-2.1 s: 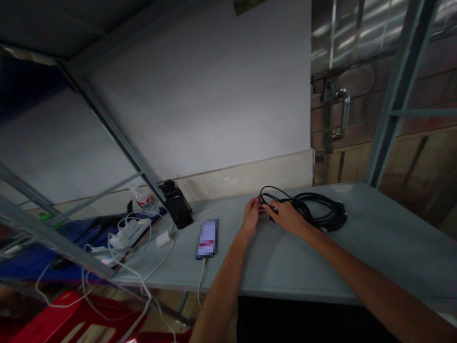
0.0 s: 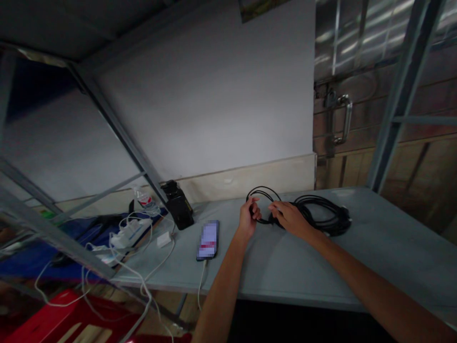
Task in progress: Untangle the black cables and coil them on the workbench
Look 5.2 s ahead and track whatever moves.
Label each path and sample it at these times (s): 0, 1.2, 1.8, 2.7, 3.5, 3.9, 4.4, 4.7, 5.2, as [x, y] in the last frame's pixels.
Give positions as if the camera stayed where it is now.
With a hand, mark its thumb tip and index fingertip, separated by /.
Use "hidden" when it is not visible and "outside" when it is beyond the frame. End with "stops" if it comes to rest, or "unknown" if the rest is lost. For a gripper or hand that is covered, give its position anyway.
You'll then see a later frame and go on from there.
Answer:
thin black cable: [264, 204] [278, 190] [274, 217] [280, 217] [280, 225] [280, 226] [280, 226] [276, 219] [265, 212]
left hand: [253, 195]/[258, 200] [237, 193]/[239, 204] [270, 207]/[267, 207] [270, 216]/[269, 207] [273, 213]/[271, 206] [274, 210]/[273, 204] [273, 203]/[277, 208] [260, 197]/[267, 200] [243, 194]/[248, 194]
right hand: [270, 207]/[270, 213] [333, 82]/[344, 103] [280, 197]/[286, 201] [284, 207]/[282, 198] [279, 206]/[274, 203] [279, 204]/[274, 203] [278, 205]/[274, 202] [278, 203]/[278, 204] [274, 210]/[277, 213]

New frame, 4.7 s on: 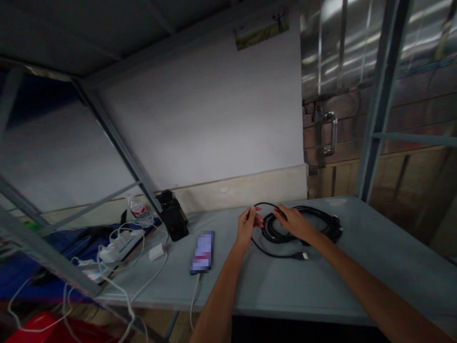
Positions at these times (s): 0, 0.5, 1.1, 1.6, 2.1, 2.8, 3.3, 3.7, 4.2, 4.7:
thin black cable: [271, 230] [260, 222] [269, 213] [269, 207] [265, 224] [252, 218] [252, 212] [255, 208] [261, 212] [247, 215]
left hand: [255, 207]/[262, 210] [238, 204]/[243, 204] [270, 218]/[266, 216] [271, 218]/[265, 219] [248, 206]/[255, 208] [228, 209]/[233, 208] [233, 206]/[237, 209] [248, 206]/[251, 209] unknown
right hand: [273, 213]/[273, 214] [269, 220]/[272, 223] [272, 210]/[274, 214] [278, 204]/[277, 205] [268, 219]/[268, 205] [263, 244]/[263, 241] [266, 220]/[265, 222] [284, 197]/[280, 200] [283, 201]/[282, 200] [262, 230]/[261, 225]

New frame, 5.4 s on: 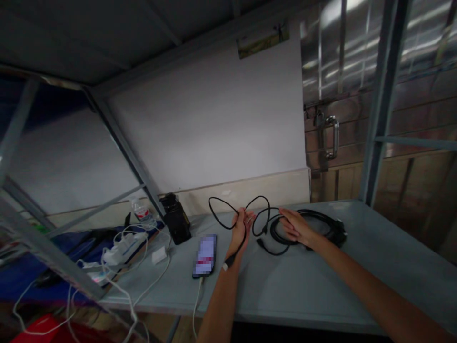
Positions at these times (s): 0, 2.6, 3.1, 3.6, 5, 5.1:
thin black cable: [251, 217] [267, 233] [263, 234] [272, 237] [264, 230] [264, 231]
left hand: [243, 208]/[245, 211] [255, 214]/[252, 213] [258, 214]/[255, 214] [264, 218]/[263, 217] unknown
right hand: [278, 209]/[281, 217] [272, 211]/[267, 216] [269, 211]/[257, 223] [271, 209]/[265, 218] [266, 217]/[258, 229] [264, 222]/[260, 230]

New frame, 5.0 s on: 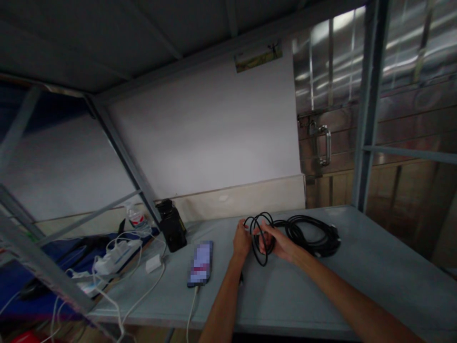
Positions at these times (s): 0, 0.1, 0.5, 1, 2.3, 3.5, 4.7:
thin black cable: [261, 236] [260, 237] [264, 236] [260, 230] [254, 222] [243, 216] [242, 218]
right hand: [263, 223]/[255, 235] [260, 229]/[256, 237] [268, 217]/[273, 228] [272, 214]/[270, 226] [260, 223]/[260, 231] [252, 236]/[256, 241] [261, 222]/[262, 228]

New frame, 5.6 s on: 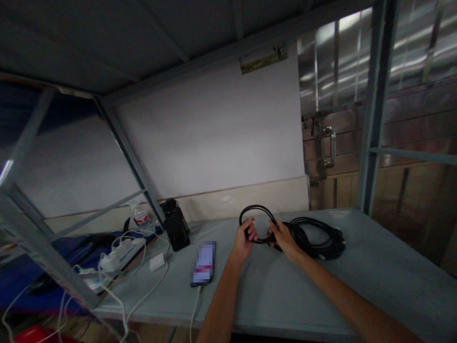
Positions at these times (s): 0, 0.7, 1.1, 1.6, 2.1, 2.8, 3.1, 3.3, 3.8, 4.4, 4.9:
thin black cable: [258, 224] [258, 238] [251, 251] [243, 252] stops
left hand: [253, 219]/[254, 220] [251, 228]/[248, 222] [253, 236]/[261, 231] [250, 234]/[257, 231] [250, 234]/[257, 232] [254, 238]/[264, 237] [254, 234]/[264, 236] [256, 232]/[264, 236] [261, 229]/[263, 238] stops
right hand: [268, 222]/[268, 225] [263, 227]/[267, 238] [257, 248]/[254, 240] [259, 274]/[247, 238] [260, 276]/[248, 240] [259, 264]/[254, 246] [259, 264]/[254, 244] [259, 263]/[255, 244] [259, 263]/[256, 248] stops

